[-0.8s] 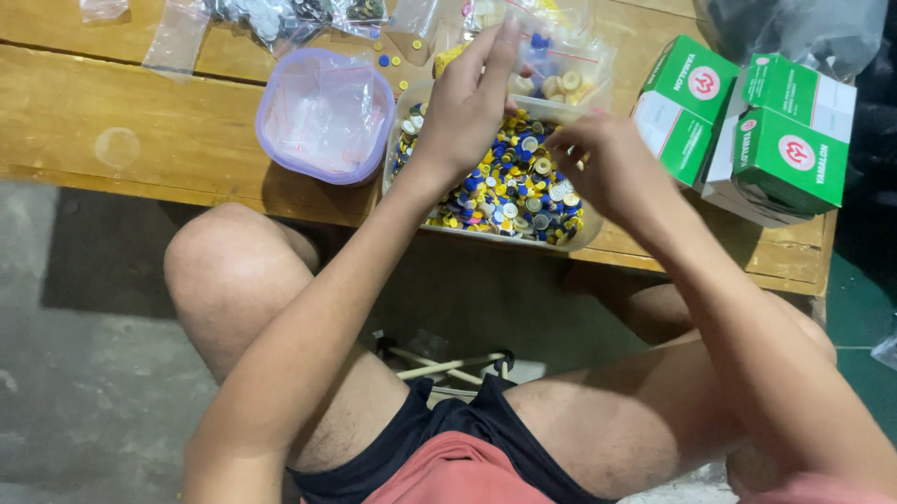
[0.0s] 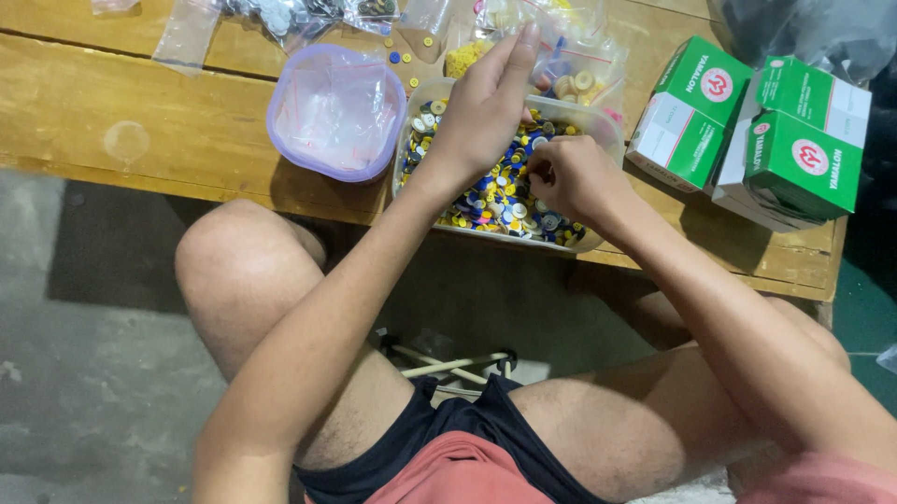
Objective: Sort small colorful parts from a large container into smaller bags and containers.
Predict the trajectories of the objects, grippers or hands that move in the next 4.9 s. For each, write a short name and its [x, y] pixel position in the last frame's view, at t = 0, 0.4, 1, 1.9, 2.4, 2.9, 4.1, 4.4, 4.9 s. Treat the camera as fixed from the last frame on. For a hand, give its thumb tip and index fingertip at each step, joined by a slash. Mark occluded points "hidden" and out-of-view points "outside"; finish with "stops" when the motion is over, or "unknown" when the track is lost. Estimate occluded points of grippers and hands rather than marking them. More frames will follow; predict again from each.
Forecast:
small yellow button: hidden hidden hidden [625, 80] [599, 95] [603, 90] hidden hidden hidden
left hand: [528, 36]/[548, 77] [530, 36]/[541, 83] [537, 43]/[552, 81] [586, 119]/[570, 52] [588, 142]/[596, 60] [596, 134]/[590, 59] [492, 151]/[478, 137] [514, 166]/[501, 153] [508, 127]/[513, 127]
right hand: [540, 179]/[534, 177] [523, 183]/[518, 177] [513, 188]/[515, 186] [631, 81]/[615, 83] [601, 92]/[597, 88] [614, 85]/[603, 74] [552, 187]/[559, 190] [526, 183]/[517, 178] [531, 180]/[523, 170]

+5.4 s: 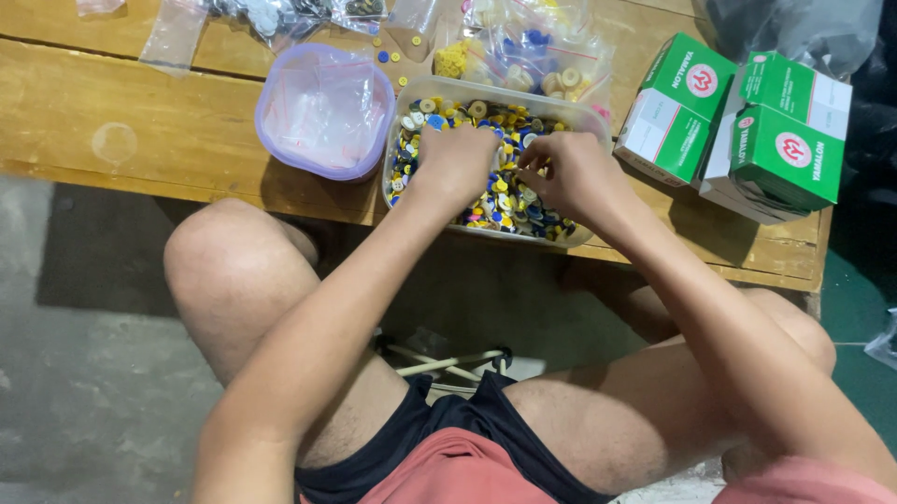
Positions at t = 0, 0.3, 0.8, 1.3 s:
left hand: [477, 164]/[482, 158] [501, 184]/[502, 158] [512, 161]/[488, 136] [552, 42]/[501, 97]
right hand: [524, 176]/[520, 163] [516, 193]/[513, 179] [526, 171]/[519, 164] [516, 186]/[509, 185]

